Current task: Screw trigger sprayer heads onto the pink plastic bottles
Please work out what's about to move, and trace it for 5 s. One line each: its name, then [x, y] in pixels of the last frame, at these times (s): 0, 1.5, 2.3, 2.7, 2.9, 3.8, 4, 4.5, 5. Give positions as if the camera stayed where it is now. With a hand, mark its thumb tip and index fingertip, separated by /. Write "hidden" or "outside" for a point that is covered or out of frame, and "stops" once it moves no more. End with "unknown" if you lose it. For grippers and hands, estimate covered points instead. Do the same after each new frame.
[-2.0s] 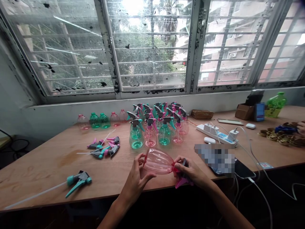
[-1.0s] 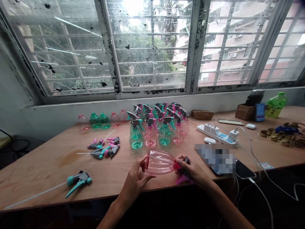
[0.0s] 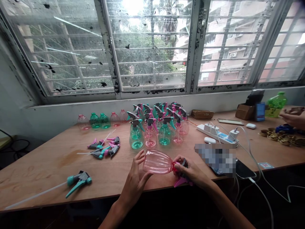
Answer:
left hand: [151, 170]/[147, 159] [152, 170]/[150, 154] [152, 170]/[150, 154] [151, 169]/[149, 158] [155, 175]/[148, 156] [153, 172]/[146, 155] [154, 173]/[147, 154] [151, 170]/[148, 161] [154, 173]/[149, 153]

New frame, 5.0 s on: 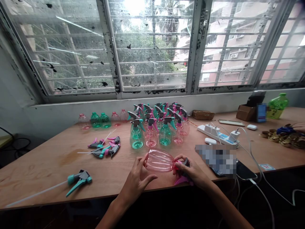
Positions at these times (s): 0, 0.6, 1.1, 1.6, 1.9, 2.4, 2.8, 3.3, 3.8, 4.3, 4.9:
left hand: [155, 173]/[150, 153] [154, 174]/[148, 156] [153, 170]/[151, 157] [153, 173]/[149, 160] [150, 170]/[149, 154] [152, 172]/[149, 157] [152, 171]/[150, 155] [154, 174]/[150, 157] [150, 168]/[150, 157] [153, 171]/[151, 157] [150, 168]/[150, 159]

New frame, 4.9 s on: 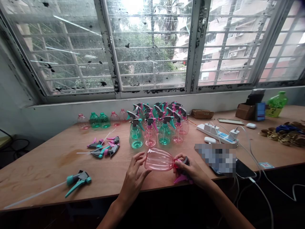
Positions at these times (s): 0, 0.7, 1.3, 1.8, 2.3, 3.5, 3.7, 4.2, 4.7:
right hand: [176, 161]/[176, 162] [176, 161]/[176, 162] [175, 165]/[175, 164] [175, 164]/[176, 164] [174, 164]/[176, 163] [176, 162]/[176, 163] [175, 164]/[175, 163] [175, 162]/[176, 164] [172, 168]/[175, 164]

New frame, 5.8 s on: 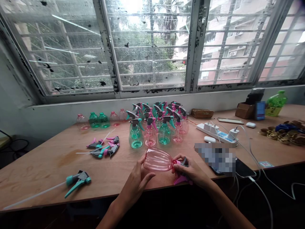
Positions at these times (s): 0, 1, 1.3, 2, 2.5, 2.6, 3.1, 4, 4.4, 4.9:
left hand: [152, 171]/[148, 155] [149, 169]/[148, 158] [150, 169]/[148, 158] [151, 168]/[150, 158] [151, 170]/[149, 157] [151, 170]/[149, 157] [150, 169]/[149, 156] [151, 170]/[149, 153] [150, 170]/[149, 156] [155, 177]/[147, 152]

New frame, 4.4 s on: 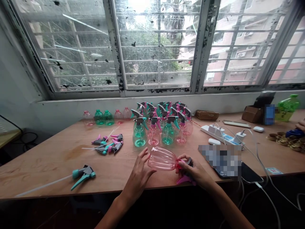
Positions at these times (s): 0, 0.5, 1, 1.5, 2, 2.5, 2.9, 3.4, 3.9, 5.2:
left hand: [153, 168]/[152, 155] [158, 175]/[151, 151] [159, 175]/[153, 155] [159, 175]/[150, 153] [155, 172]/[151, 150] [158, 174]/[151, 151] [159, 175]/[150, 155] [158, 174]/[151, 151] [156, 168]/[150, 157] [160, 178]/[151, 151]

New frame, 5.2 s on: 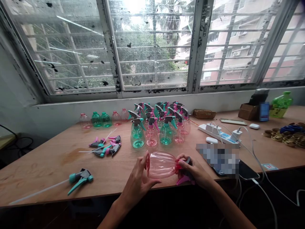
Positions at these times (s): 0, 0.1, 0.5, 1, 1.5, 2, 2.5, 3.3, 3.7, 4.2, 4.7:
pink plastic bottle: [162, 165] [162, 163] [161, 162] [162, 165] [160, 164] [162, 160] [163, 162] [161, 161] [159, 161] [160, 158] [159, 161]
pink and grey trigger sprayer head: [185, 170] [185, 169] [185, 171] [185, 171] [184, 172] [185, 169] [186, 168] [184, 170] [184, 169] [186, 163] [185, 163]
left hand: [158, 179]/[149, 152] [156, 175]/[149, 152] [156, 174]/[145, 150] [158, 180]/[147, 152] [158, 177]/[147, 154] [154, 171]/[150, 155] [155, 176]/[149, 162] [153, 170]/[150, 154] [150, 170]/[146, 150] [147, 166]/[148, 153] [151, 176]/[144, 149]

